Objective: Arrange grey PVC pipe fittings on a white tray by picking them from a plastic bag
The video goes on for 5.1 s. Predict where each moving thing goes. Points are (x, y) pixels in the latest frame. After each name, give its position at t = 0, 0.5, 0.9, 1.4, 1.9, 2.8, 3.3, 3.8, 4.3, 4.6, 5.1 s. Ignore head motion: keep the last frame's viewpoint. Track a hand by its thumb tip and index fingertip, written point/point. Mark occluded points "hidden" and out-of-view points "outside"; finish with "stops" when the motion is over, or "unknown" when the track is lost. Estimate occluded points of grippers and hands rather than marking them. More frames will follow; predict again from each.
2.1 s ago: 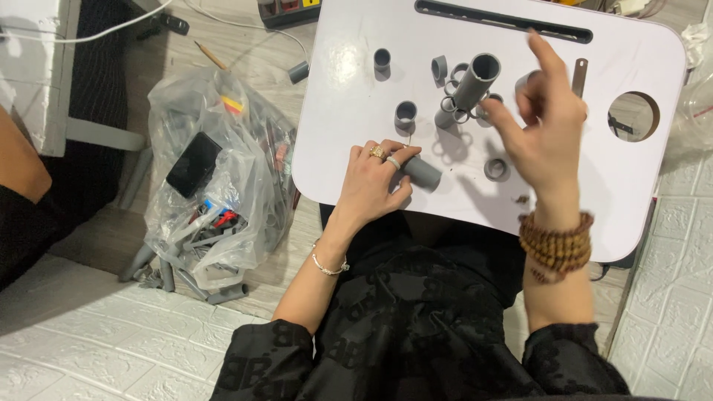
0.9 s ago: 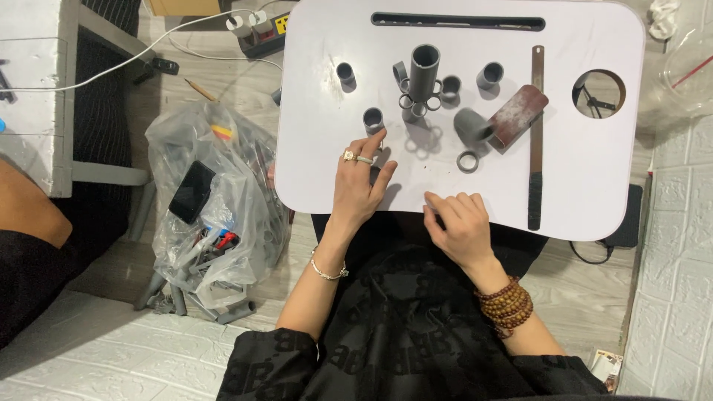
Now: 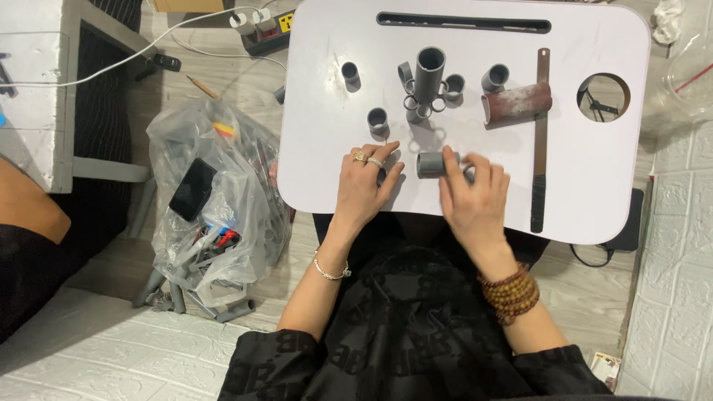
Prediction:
grey PVC pipe piece: (429, 74) (429, 74) (429, 74) (429, 74) (429, 74) (429, 74) (429, 74) (429, 74) (429, 74) (429, 74) (391, 48)
grey PVC pipe piece: (437, 165) (428, 173) (391, 134) (386, 162) (413, 181) (428, 130) (436, 140) (455, 137) (472, 133) (471, 133) (465, 141)
left hand: (405, 165)/(399, 141) (404, 163)/(398, 139) (399, 158)/(388, 131) (405, 173)/(401, 144) (415, 202)/(413, 146) (423, 213)/(393, 132) (424, 199)/(397, 133) (408, 176)/(395, 136) outside outside outside
right hand: (439, 174)/(442, 149) (420, 195)/(424, 167) (417, 205)/(422, 184) (420, 206)/(426, 185) (409, 207)/(407, 177) (412, 209)/(411, 187) (452, 156)/(464, 128) (438, 144)/(447, 109) (451, 136)/(459, 113) (455, 136)/(460, 118) (452, 140)/(458, 119)

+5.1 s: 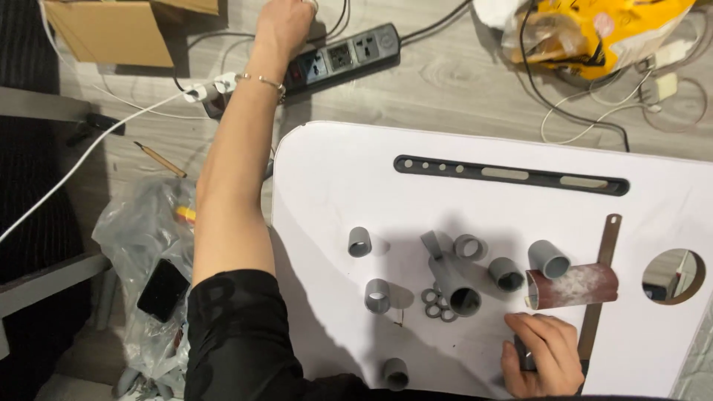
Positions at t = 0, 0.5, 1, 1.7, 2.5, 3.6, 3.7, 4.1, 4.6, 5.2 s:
grey PVC pipe piece: (524, 351) hidden hidden (553, 390) (535, 353) (477, 246) (495, 242) (478, 326) (471, 316) (634, 146)
flower-shaped cluster of PVC rings: (443, 301) (443, 301) (426, 257) (466, 233) (452, 215) stops
left hand: (299, 19)/(303, 20) (173, 99)/(164, 108) (405, 367)/(401, 356) outside/(373, 384) (396, 372)/(381, 340) (419, 366)/(410, 334) (422, 368)/(414, 337) (421, 350)/(432, 331) (425, 351)/(419, 328) (430, 351)/(423, 326)
right hand: (507, 343)/(511, 321) (484, 321)/(494, 294) (437, 311)/(452, 289) (484, 312)/(499, 277) (537, 345)/(515, 314) (485, 314)/(481, 285) (498, 319)/(509, 296) (490, 353)/(488, 338) (468, 365)/(482, 335) (481, 362)/(480, 337)

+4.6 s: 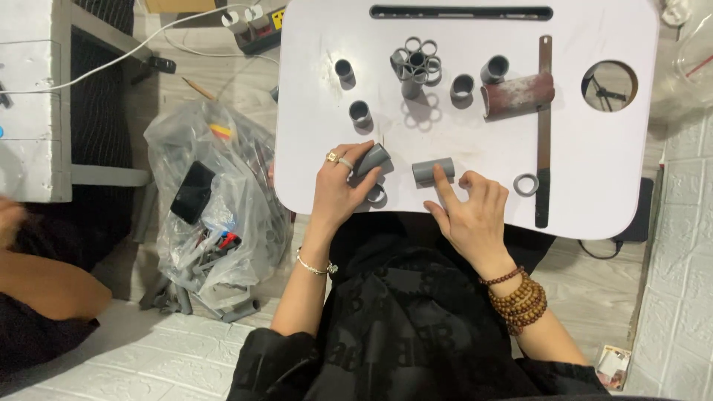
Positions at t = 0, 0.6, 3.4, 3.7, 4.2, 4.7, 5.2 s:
grey PVC pipe piece: (370, 162) (375, 159) (374, 76) (371, 83) (377, 100) (378, 84) (376, 77)
grey PVC pipe piece: (433, 172) outside stops
flower-shaped cluster of PVC rings: (417, 59) (417, 59) (417, 59) (417, 59) outside outside outside
thin grey PVC ring: hidden hidden hidden (454, 80) (458, 98) stops
left hand: (381, 170)/(375, 142) (385, 169)/(378, 141) (393, 119)/(396, 85) (406, 116)/(398, 78) (407, 123)/(394, 92) (407, 116)/(395, 84) (408, 113)/(396, 82)

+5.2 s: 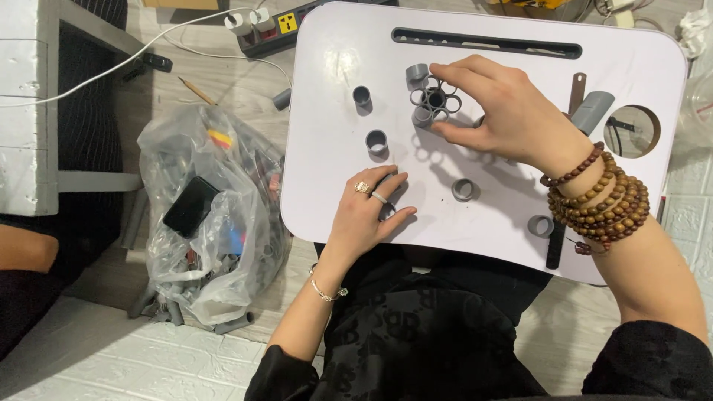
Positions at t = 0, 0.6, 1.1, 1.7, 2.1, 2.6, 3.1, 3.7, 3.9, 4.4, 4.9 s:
grey PVC pipe piece: (385, 182) (387, 185) (406, 178) (406, 178) (401, 174) (401, 178) (408, 150) (442, 92) (444, 81) (447, 75) (442, 70)
grey PVC pipe piece: (592, 113) (592, 113) (592, 113) (592, 90) (641, 85) (510, 181) (512, 184) stops
left hand: (415, 211)/(405, 177) (378, 188)/(376, 167) (393, 160)/(381, 116) (372, 168)/(363, 139) (378, 175)/(371, 150) (405, 189)/(394, 167) (390, 154)/(391, 108) (441, 114)/(436, 70) (446, 102)/(439, 59) (452, 98)/(451, 63) (449, 96)/(454, 47)
right hand: (437, 126)/(432, 68) (484, 143)/(498, 90) (544, 202)/(553, 176) (598, 86)/(627, 65) (626, 95)/(667, 46) (505, 195)/(512, 150) (502, 191)/(524, 153) stops

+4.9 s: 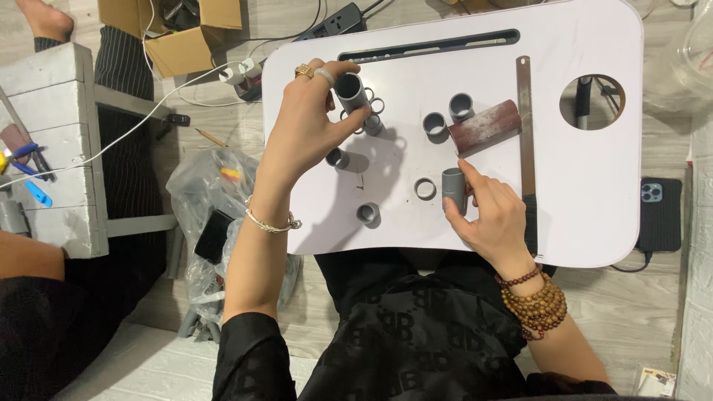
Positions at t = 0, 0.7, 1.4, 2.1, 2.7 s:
grey PVC pipe piece: (453, 190) (449, 191) (454, 179) (439, 165) (439, 165)
thin grey PVC ring: hidden hidden hidden (477, 206) (370, 212)
left hand: (366, 113)/(359, 72) (364, 116)/(358, 66) (320, 153)/(306, 129) (335, 172)/(319, 136) (333, 173)/(314, 142)
right hand: (450, 196)/(461, 160) (449, 193)/(460, 159) (456, 187)/(465, 165) (457, 218)/(465, 202) (388, 227)/(381, 209)

